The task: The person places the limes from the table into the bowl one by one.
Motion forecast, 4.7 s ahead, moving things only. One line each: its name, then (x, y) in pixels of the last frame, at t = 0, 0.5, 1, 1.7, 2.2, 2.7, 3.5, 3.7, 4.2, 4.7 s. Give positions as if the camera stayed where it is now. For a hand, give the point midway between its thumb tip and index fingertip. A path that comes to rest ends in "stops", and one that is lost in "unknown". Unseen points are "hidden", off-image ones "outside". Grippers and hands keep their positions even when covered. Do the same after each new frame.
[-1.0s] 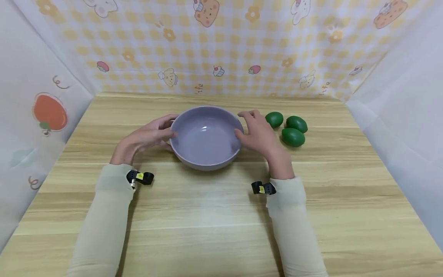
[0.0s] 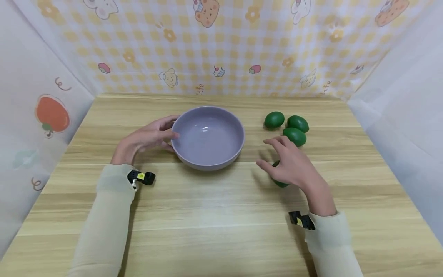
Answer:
dark green lime: (280, 175) (280, 175) (281, 173) (279, 174) (282, 164) (276, 155) (267, 134) (261, 129) (255, 119) (250, 117)
right hand: (260, 150) (272, 164) (272, 171) (270, 174) (273, 164) (268, 155) (259, 134) (253, 130) (247, 119) (243, 118)

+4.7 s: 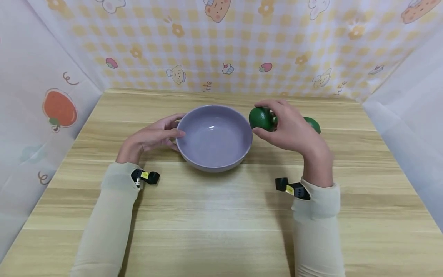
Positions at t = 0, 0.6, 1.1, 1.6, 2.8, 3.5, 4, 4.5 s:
dark green lime: (261, 119) (248, 117) (238, 118) (229, 121) (215, 130) (215, 140) stops
right hand: (253, 119) (240, 117) (229, 118) (220, 120) (206, 130) (213, 128) (228, 123) (244, 121)

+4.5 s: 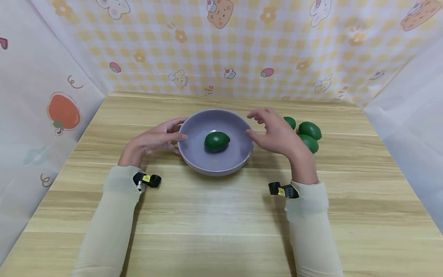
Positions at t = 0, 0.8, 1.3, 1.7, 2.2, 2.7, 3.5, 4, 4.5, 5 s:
right hand: (246, 125) (260, 130) (275, 131) (284, 131) (289, 131) (291, 134) (300, 140) (299, 142) stops

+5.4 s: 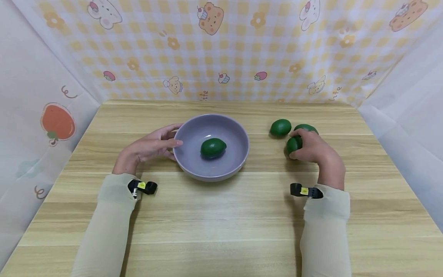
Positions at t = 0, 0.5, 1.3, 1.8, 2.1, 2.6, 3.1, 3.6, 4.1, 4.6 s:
green lime: (295, 146) (292, 143) (286, 138) (283, 136) (283, 134) (279, 132) (270, 128) (267, 125) (263, 123) (258, 122)
right hand: (289, 144) (285, 142) (281, 135) (278, 132) (278, 131) (275, 129) (267, 124) (264, 121) (260, 119) (255, 118)

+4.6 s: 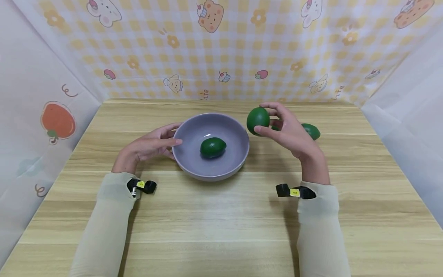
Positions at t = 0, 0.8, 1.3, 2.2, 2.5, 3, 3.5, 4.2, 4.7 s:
green lime: (258, 121) (248, 121) (241, 123) (230, 127) (227, 129) (223, 131) (220, 133) (216, 135) (215, 136)
right hand: (255, 117) (245, 118) (239, 120) (224, 126) (221, 128) (216, 130) (213, 132) (207, 136) (208, 135)

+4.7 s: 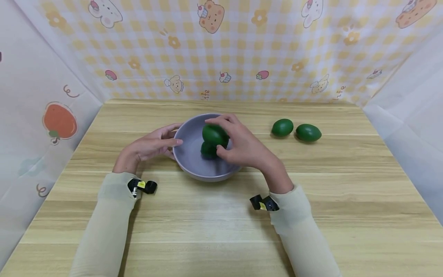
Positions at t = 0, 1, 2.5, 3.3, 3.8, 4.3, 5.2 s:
green lime: (215, 136) (202, 162) stops
right hand: (208, 135) (214, 131) (233, 122) (236, 122) (238, 122) (241, 122) (252, 119)

